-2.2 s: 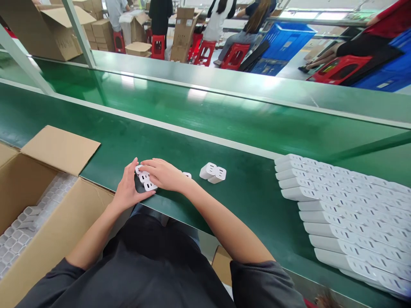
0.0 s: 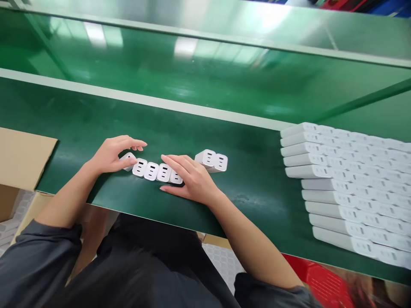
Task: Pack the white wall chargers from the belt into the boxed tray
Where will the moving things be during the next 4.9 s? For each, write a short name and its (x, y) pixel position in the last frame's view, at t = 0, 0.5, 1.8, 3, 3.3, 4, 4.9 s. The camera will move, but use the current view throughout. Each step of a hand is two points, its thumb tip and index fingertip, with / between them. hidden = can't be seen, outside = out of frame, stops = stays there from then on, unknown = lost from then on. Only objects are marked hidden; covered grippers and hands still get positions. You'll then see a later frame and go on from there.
row of four white chargers: (146, 169) (146, 168) (146, 169) (155, 173) (130, 168) (56, 225) (17, 246)
left hand: (138, 161)/(145, 147) (133, 144)/(139, 144) (136, 153)/(141, 151) (162, 183)/(162, 163) (134, 164)/(132, 150) (33, 209)/(66, 193) outside
right hand: (162, 186)/(160, 155) (160, 184)/(158, 157) (162, 183)/(161, 159) (157, 183)/(162, 165) (158, 190)/(162, 159) (56, 238)/(28, 226) (20, 235)/(22, 244)

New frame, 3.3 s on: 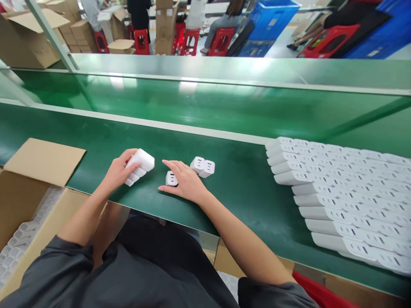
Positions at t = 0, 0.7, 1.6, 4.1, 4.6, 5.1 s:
row of four white chargers: (139, 167) (80, 208) (32, 244) hidden hidden hidden
white wall charger: (171, 179) (171, 179) (171, 179) (171, 179) (171, 179) (177, 164)
left hand: (142, 161)/(141, 155) (66, 196)/(89, 187) outside unknown
right hand: (160, 187)/(163, 162) (81, 216)/(65, 203) (38, 233)/(36, 243) (20, 239)/(11, 249) (136, 200)/(126, 197) (203, 180)/(210, 155)

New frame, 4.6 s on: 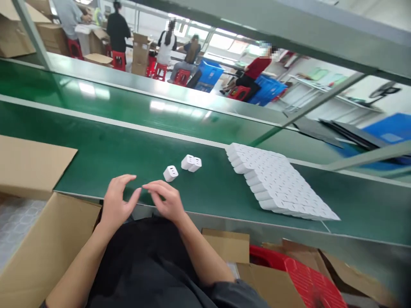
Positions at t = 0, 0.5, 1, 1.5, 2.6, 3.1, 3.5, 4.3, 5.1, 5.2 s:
white wall charger: (170, 174) (174, 161) (174, 167) (176, 171) (177, 167) (174, 177) (170, 186) (86, 225) hidden hidden
pair of white chargers: (191, 163) (191, 163) (187, 169) (190, 172) (188, 169) (184, 164) (168, 170) (79, 205) outside outside
left hand: (140, 189)/(138, 177) (181, 170)/(180, 155) (182, 171)/(182, 161) (183, 171)/(184, 163) (194, 175)/(191, 157) (198, 163)/(186, 157) (163, 156)/(172, 164) outside outside outside
right hand: (152, 189)/(142, 187) (198, 173)/(201, 153) (185, 171)/(184, 163) (187, 173)/(188, 161) (203, 166)/(193, 160) (199, 163)/(192, 157) (193, 179)/(190, 166) (63, 215)/(54, 214) outside outside

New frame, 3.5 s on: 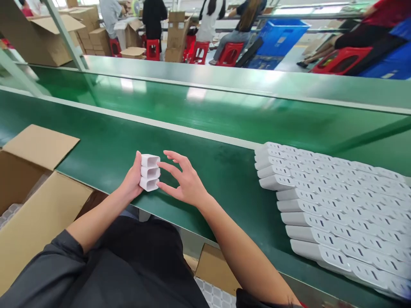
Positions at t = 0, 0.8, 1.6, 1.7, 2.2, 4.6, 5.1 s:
white wall charger: (150, 184) (59, 202) hidden hidden hidden hidden hidden
pair of white chargers: (150, 167) (62, 185) (27, 228) (26, 226) hidden hidden hidden
left hand: (139, 151)/(154, 161) outside outside outside outside unknown
right hand: (160, 181)/(158, 166) (41, 190)/(36, 188) (22, 229)/(30, 229) (20, 228)/(28, 228) (29, 193)/(30, 195) outside outside

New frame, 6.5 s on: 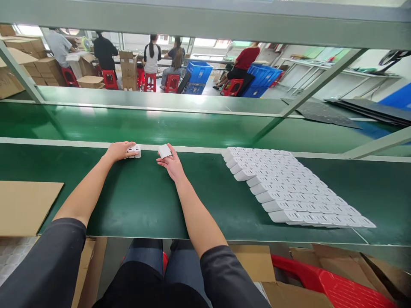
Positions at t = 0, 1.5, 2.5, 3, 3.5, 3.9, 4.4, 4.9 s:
white wall charger: hidden hidden outside outside (238, 278) (141, 188) (135, 193) (147, 171)
white wall charger: hidden hidden outside outside (247, 280) (146, 183) (142, 187) (152, 167)
right hand: (163, 155)/(166, 145) (195, 218)/(198, 195) outside unknown

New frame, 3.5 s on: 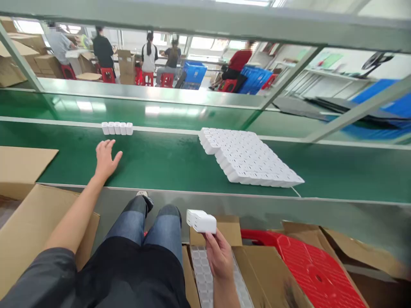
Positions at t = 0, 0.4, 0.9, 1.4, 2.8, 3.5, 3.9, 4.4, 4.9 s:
white wall charger: (195, 217) (126, 153) (122, 159) (132, 144) (129, 142) (130, 146) (128, 147) (126, 141) (128, 143)
white wall charger: (205, 223) (129, 150) (126, 155) (137, 143) stops
left hand: (120, 152)/(113, 141) (131, 165)/(124, 146) (124, 159)/(122, 151) (137, 147)/(138, 131) (127, 144)/(131, 133) (127, 146)/(134, 136) (131, 142)/(129, 140) (129, 141)/(130, 134) (129, 145)/(132, 131)
right hand: (207, 230)/(197, 222) (130, 149)/(127, 153) (123, 155)/(128, 148) (135, 144)/(135, 135) stops

